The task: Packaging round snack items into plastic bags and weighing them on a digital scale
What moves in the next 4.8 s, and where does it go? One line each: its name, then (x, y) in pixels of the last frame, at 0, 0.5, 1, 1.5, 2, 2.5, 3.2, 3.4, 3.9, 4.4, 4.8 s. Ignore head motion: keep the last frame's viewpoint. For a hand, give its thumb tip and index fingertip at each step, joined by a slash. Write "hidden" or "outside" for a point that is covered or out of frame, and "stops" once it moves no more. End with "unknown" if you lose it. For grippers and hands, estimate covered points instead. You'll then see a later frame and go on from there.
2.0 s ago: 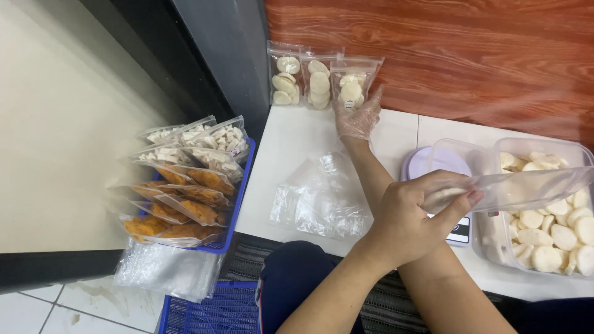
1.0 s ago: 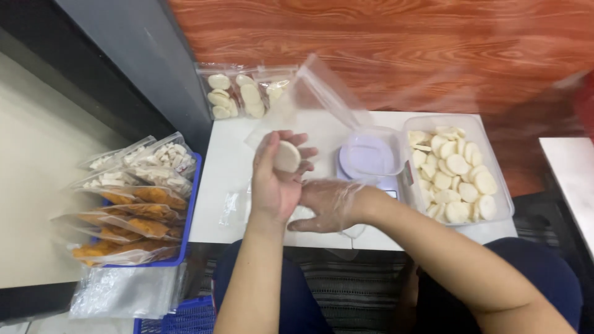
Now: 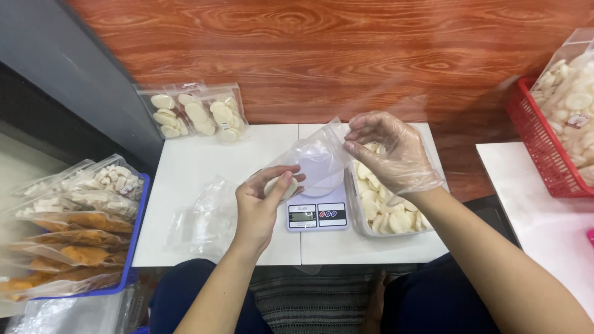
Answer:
clear zip bag with a few round slices: (306, 162) (316, 177) (313, 173) (313, 165) (314, 193) (297, 196) (307, 207) (309, 215) (309, 220) (310, 223) (312, 225)
round white snack slice: hidden hidden hidden hidden hidden (399, 141) (365, 136) (339, 170) (337, 185) (327, 198) (316, 223)
left hand: (292, 174)/(295, 169) (317, 179)/(319, 176) (301, 171)/(301, 167) (299, 187)/(302, 174) (335, 200)/(339, 177) (305, 176)/(314, 155) (322, 188)/(334, 172) (332, 196)/(345, 189) (335, 203)/(350, 199) (326, 209)/(354, 197) (322, 199)/(359, 196)
right hand: (347, 146)/(354, 123) (334, 183)/(325, 161) (342, 157)/(336, 159) (348, 139)/(339, 155) (354, 205)/(332, 195) (404, 153)/(391, 143) (370, 139)/(370, 117) (342, 172)/(338, 154) (342, 183)/(336, 176) (346, 189)/(338, 184) (350, 197)/(322, 200)

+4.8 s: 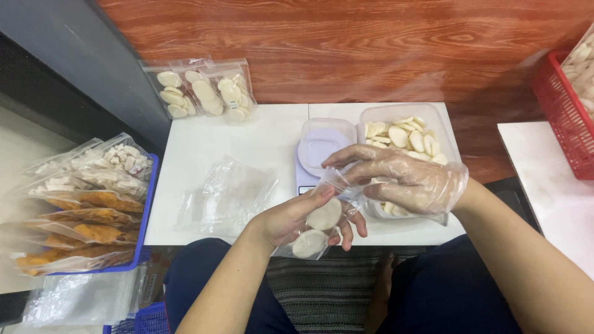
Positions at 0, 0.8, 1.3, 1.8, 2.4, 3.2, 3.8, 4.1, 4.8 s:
clear zip bag with a few round slices: (320, 215) (319, 150) (327, 152) (330, 160) (325, 166) (331, 165) (322, 160) (324, 163) (328, 169)
round white snack slice: (324, 213) (326, 158) (337, 161) (343, 164) (329, 171) (335, 169) (320, 165) (318, 171) (309, 174)
left hand: (333, 188)/(370, 187) (300, 155)/(302, 149) (312, 161)/(314, 154) (333, 178)/(322, 160) (328, 184)/(313, 164) (306, 168)/(318, 154) (315, 176)/(299, 137) (313, 175)/(289, 134) (318, 173)/(295, 143)
right hand: (364, 187)/(333, 189) (384, 157)/(352, 153) (375, 159)/(357, 149) (359, 170)/(354, 158) (347, 175)/(343, 170) (350, 177)/(342, 169) (336, 174)/(337, 166) (336, 178)/(337, 168) (349, 190)/(335, 192)

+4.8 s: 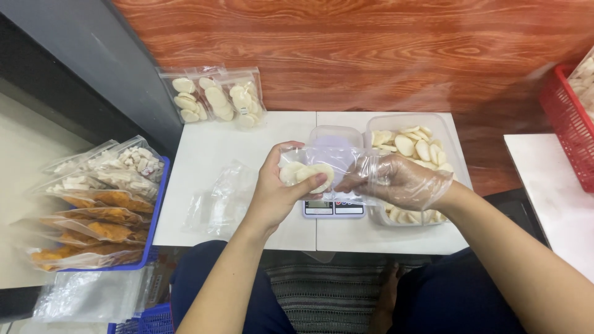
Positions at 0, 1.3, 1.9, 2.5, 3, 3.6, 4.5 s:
round white snack slice: (316, 177) (308, 162) (305, 174) (308, 177) (313, 165) (301, 175) (305, 174)
left hand: (324, 177)/(303, 147) (313, 173)/(308, 155) (296, 153)/(310, 154) (305, 159)/(310, 154) (315, 176)/(314, 154) (288, 155)/(310, 146) (299, 157)/(308, 141)
right hand: (355, 194)/(341, 195) (353, 186)/(338, 191) (351, 196)/(331, 195) (349, 189)/(325, 170) (354, 182)/(345, 192) (343, 191)/(331, 198) (370, 166)/(344, 162)

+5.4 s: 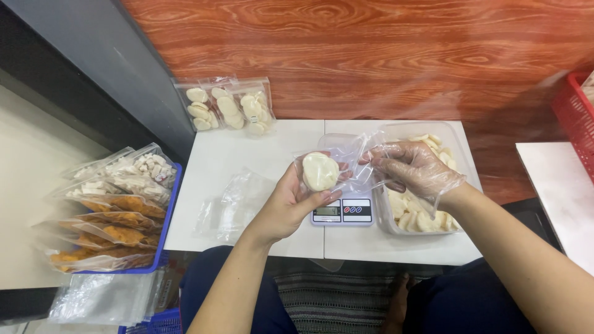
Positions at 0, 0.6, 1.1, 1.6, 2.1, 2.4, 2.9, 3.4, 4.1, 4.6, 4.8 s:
clear zip bag with a few round slices: (341, 165) (343, 197) (317, 216) (314, 208) (310, 214) (319, 220) (329, 230) (330, 234) (336, 244) (359, 168) (358, 171)
round white snack slice: (320, 172) (315, 208) (312, 238) (313, 231) (307, 237) (314, 244) (320, 252) (317, 251) (320, 266) (335, 184) (336, 185)
round white snack slice: hidden hidden hidden hidden (416, 149) (415, 146) (364, 183) (356, 210) (342, 242) (371, 167) (371, 175)
left hand: (332, 195)/(329, 155) (339, 213)/(339, 176) (330, 183)/(345, 184) (321, 171)/(340, 170) (302, 179)/(344, 175) (340, 183)/(354, 189) (360, 205)/(366, 213) (354, 203)/(374, 224) (358, 204)/(385, 226) (332, 172)/(347, 164) (317, 161)/(349, 160)
right hand: (375, 163)/(369, 163) (377, 181)/(360, 191) (382, 162)/(369, 156) (421, 160)/(410, 143) (420, 167)/(412, 150) (419, 148)/(415, 139) (372, 184)/(362, 178) (360, 208)/(359, 200) (354, 233)/(337, 242) (376, 162)/(376, 162) (375, 170)/(373, 171)

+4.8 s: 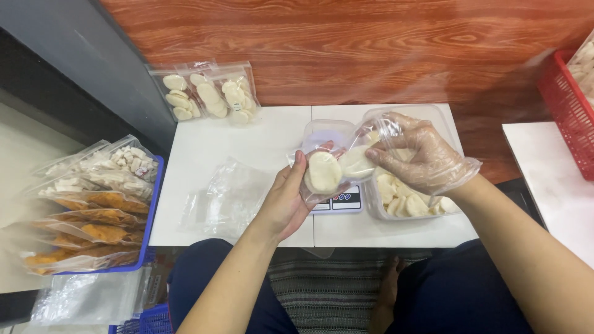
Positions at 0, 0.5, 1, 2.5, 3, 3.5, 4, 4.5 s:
clear zip bag with a few round slices: (345, 158) (331, 151) (328, 159) (333, 170) (329, 162) (326, 156) (314, 173) (311, 170)
round white snack slice: (323, 173) (301, 168) (302, 170) (300, 174) (294, 165) (294, 164) hidden hidden
round white snack slice: (358, 161) (334, 159) (334, 166) (318, 188) (313, 176) (316, 166) hidden hidden
left hand: (302, 148)/(336, 146) (318, 162)/(321, 146) (315, 160)/(321, 151) (328, 179)/(320, 156) (320, 180)/(306, 153) (328, 175)/(301, 139) (329, 181)/(310, 143) (326, 182)/(310, 146)
right hand: (362, 155)/(360, 157) (352, 157)/(351, 143) (359, 158)/(344, 152) (353, 187)/(332, 184) (357, 184)/(334, 177) (356, 169)/(344, 169) (347, 182)/(332, 177) (416, 173)/(405, 154)

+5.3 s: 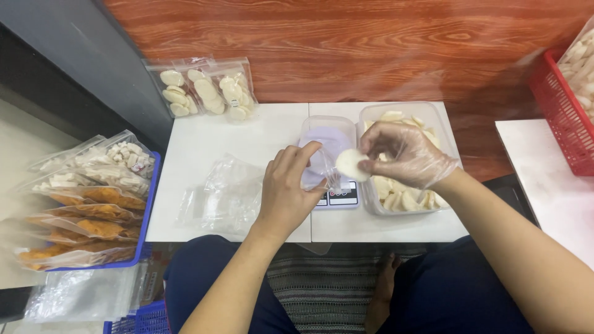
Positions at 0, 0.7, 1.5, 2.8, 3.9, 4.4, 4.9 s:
clear zip bag with a few round slices: (317, 172) (318, 173) (327, 160) (328, 166) (331, 165) (318, 146) (308, 135)
round white snack slice: hidden hidden (291, 160) (294, 168) (298, 169) (279, 160) (266, 158)
round white snack slice: hidden hidden (310, 177) (314, 182) (319, 185) (305, 172) (294, 166)
round white snack slice: (353, 164) (315, 176) (334, 163) (333, 166) (331, 161) (310, 145) (296, 138)
left hand: (326, 179)/(321, 144) (330, 180)/(317, 142) (313, 167)/(271, 120) (328, 177)/(304, 145) (332, 173)/(316, 159) (311, 156)/(292, 146) (296, 149)/(277, 140)
right hand: (358, 168)/(361, 148) (336, 175)/(333, 169) (351, 172)/(347, 153) (344, 177)/(343, 164) (349, 171)/(352, 159) (384, 121)/(381, 127) (384, 192)/(380, 181)

